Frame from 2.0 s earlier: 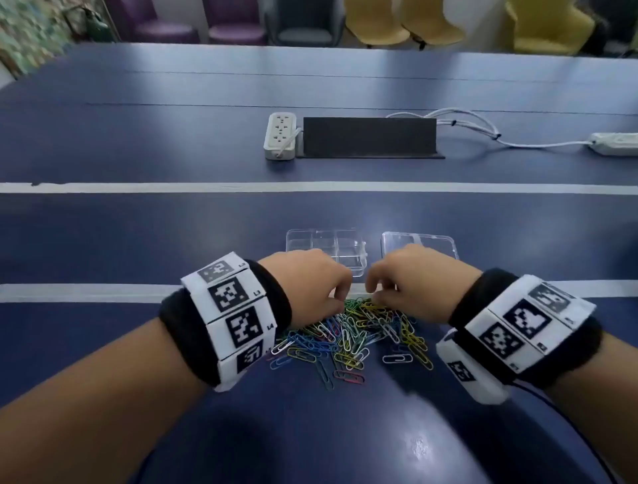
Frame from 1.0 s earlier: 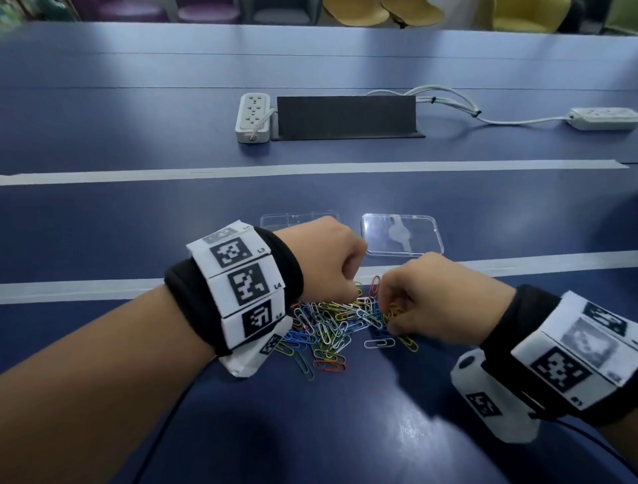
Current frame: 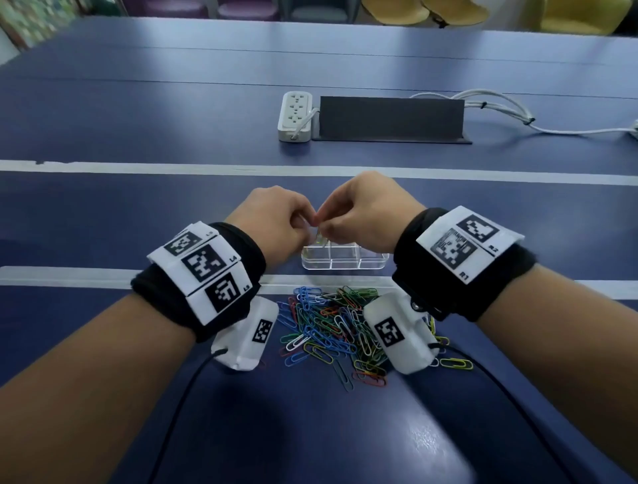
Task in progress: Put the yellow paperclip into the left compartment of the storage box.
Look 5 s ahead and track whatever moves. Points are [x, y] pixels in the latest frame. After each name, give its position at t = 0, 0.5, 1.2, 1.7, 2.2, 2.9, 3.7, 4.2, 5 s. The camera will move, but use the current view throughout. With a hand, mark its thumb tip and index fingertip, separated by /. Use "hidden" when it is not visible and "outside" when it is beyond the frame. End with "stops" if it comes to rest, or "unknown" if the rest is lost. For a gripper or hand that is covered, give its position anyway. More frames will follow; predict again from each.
small bunch of yellow paperclips: hidden hidden hidden hidden hidden [398, 300] [324, 250] [310, 254] hidden
small bunch of yellow paperclips: hidden hidden hidden [438, 346] [456, 342] [487, 340] [408, 252] [314, 250] hidden
left hand: [307, 229]/[320, 225] [362, 272]/[348, 275] [399, 311]/[393, 308] [383, 303]/[390, 303] [398, 294]/[386, 294] [390, 312]/[376, 305] [326, 229]/[337, 235] [295, 227]/[306, 226] [330, 276]/[323, 276]
right hand: [322, 226]/[311, 225] [396, 264]/[389, 270] [425, 321]/[411, 317] [444, 316]/[413, 314] [433, 340]/[439, 343] [476, 342]/[445, 346] [390, 260]/[369, 265] [308, 220]/[301, 226] [332, 224]/[288, 202]

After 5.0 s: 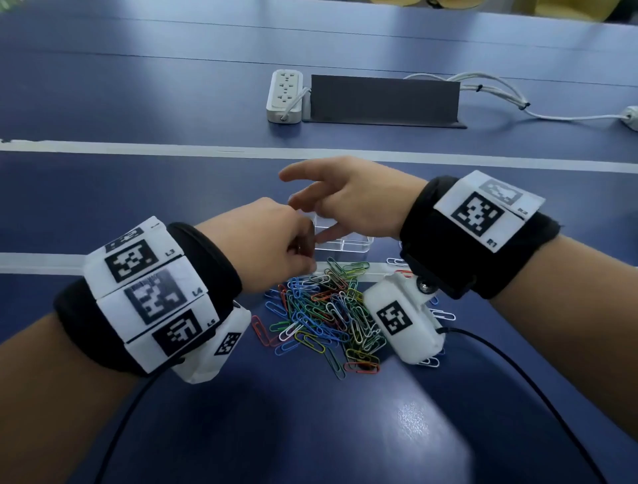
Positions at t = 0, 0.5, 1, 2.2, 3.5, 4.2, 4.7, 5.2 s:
left hand: [322, 261]/[315, 261] [346, 282]/[357, 288] [377, 287]/[380, 297] [378, 290]/[360, 285] [368, 298]/[354, 294] [309, 211]/[308, 209] [304, 195]/[321, 162] [323, 261]/[324, 258]
right hand: [325, 207]/[278, 184] [364, 261]/[359, 274] [401, 276]/[390, 284] [389, 292]/[389, 302] [388, 287]/[372, 273] [305, 201]/[308, 200] [315, 193]/[301, 208] [331, 287]/[327, 280]

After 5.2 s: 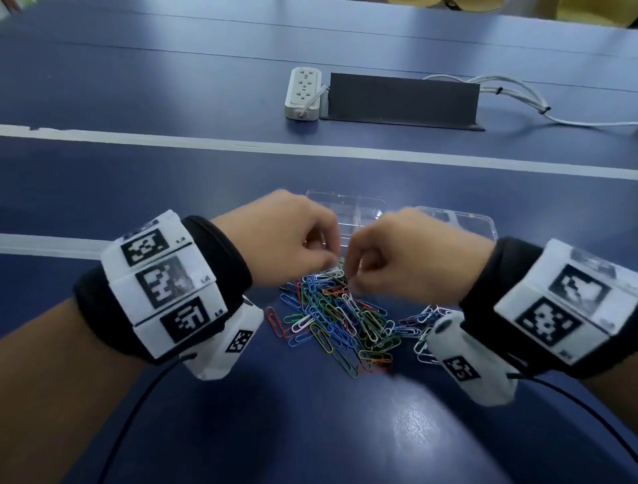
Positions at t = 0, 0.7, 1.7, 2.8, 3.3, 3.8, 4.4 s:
small bunch of yellow paperclips: hidden hidden hidden hidden [415, 290] [412, 273] [408, 253]
left hand: [339, 256]/[340, 253] [333, 327]/[334, 319] [331, 267]/[335, 288] [344, 289]/[344, 292] [358, 289]/[348, 284] [385, 348]/[379, 341] [369, 299]/[359, 302]
right hand: [346, 282]/[342, 275] [380, 315]/[362, 321] [383, 297]/[370, 304] [372, 303]/[375, 295] [403, 277]/[388, 294] [385, 323]/[374, 323] [385, 274]/[389, 271]

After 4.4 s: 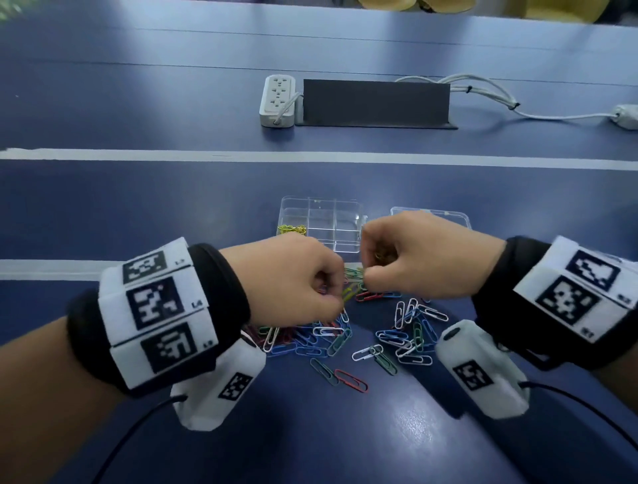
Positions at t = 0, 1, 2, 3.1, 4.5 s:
small bunch of yellow paperclips: [383, 254] [292, 232] hidden hidden hidden
yellow paperclip: hidden [260, 239] [258, 238] hidden [317, 211]
left hand: [345, 303]/[336, 307] [288, 208]/[307, 191] [265, 242]/[269, 230] [316, 221]/[313, 219] [307, 203]/[323, 200]
right hand: [360, 277]/[365, 274] [296, 201]/[291, 196] [303, 219]/[278, 218] [403, 245]/[387, 247] [382, 256]/[374, 252]

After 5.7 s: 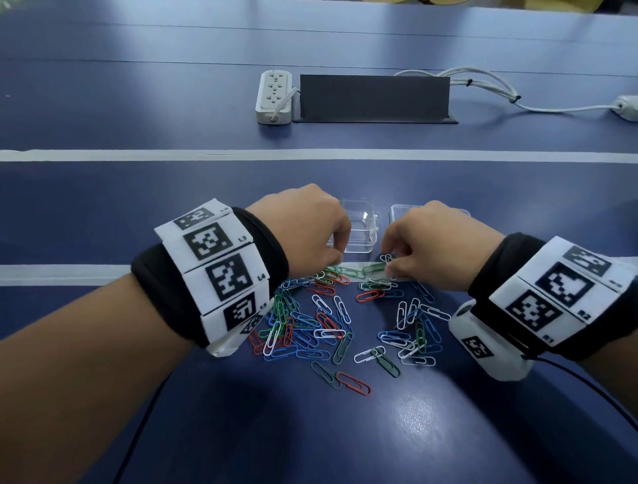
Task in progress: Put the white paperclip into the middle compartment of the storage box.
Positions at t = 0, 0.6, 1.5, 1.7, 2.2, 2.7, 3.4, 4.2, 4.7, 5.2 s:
small bunch of white paperclips: [387, 260] [407, 244] [415, 268] [444, 269] [448, 282] [453, 296] [449, 275] [405, 247] [377, 230] [340, 213]
small bunch of white paperclips: hidden hidden hidden hidden hidden [358, 259] [372, 276] [388, 295] [330, 217] [328, 237]
left hand: [347, 253]/[344, 256] [394, 275]/[390, 269] [353, 255]/[368, 271] [372, 263]/[368, 268] [367, 274]/[360, 280] [372, 287]/[369, 280] [399, 300]/[410, 295] [401, 304]/[402, 310] [336, 222]/[327, 215] [322, 215]/[333, 198]
right hand: [381, 262]/[379, 254] [397, 243]/[399, 256] [412, 262]/[392, 269] [410, 249]/[410, 269] [413, 279]/[423, 286] [424, 307]/[427, 305] [417, 302]/[403, 295] [432, 267]/[460, 289] [357, 215]/[367, 231] [331, 199]/[334, 206]

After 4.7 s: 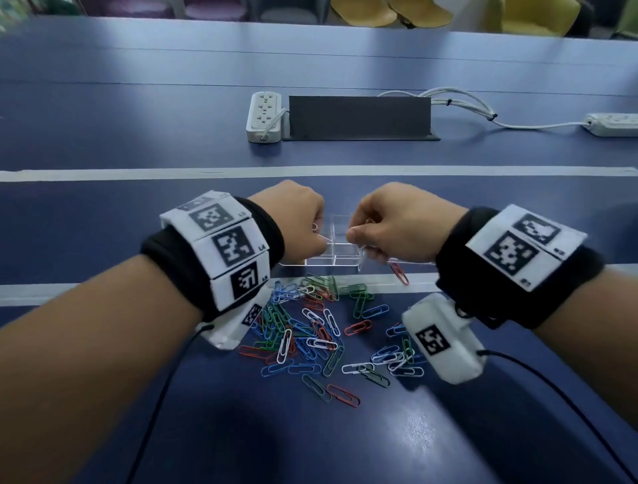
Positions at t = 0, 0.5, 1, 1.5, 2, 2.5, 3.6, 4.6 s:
clear compartment storage box: [329, 242] [329, 242] [329, 242] [329, 242] [329, 242] [312, 243] [316, 244] [304, 243]
small bunch of white paperclips: [363, 245] [327, 229] [317, 252] stops
small bunch of white paperclips: [319, 233] [318, 252] [318, 252] hidden hidden hidden hidden hidden
left hand: [325, 237]/[316, 231] [311, 231]/[321, 214] [307, 218]/[319, 191] [306, 234]/[305, 239] [303, 239]/[303, 242] [291, 231]/[281, 233] [289, 237]/[293, 244] [287, 234]/[294, 236]
right hand: [344, 230]/[354, 246] [320, 215]/[323, 222] [336, 207]/[318, 216] [334, 234]/[325, 244] [352, 260]/[344, 265] [348, 263]/[365, 267] [350, 263]/[370, 272] [321, 234]/[324, 236]

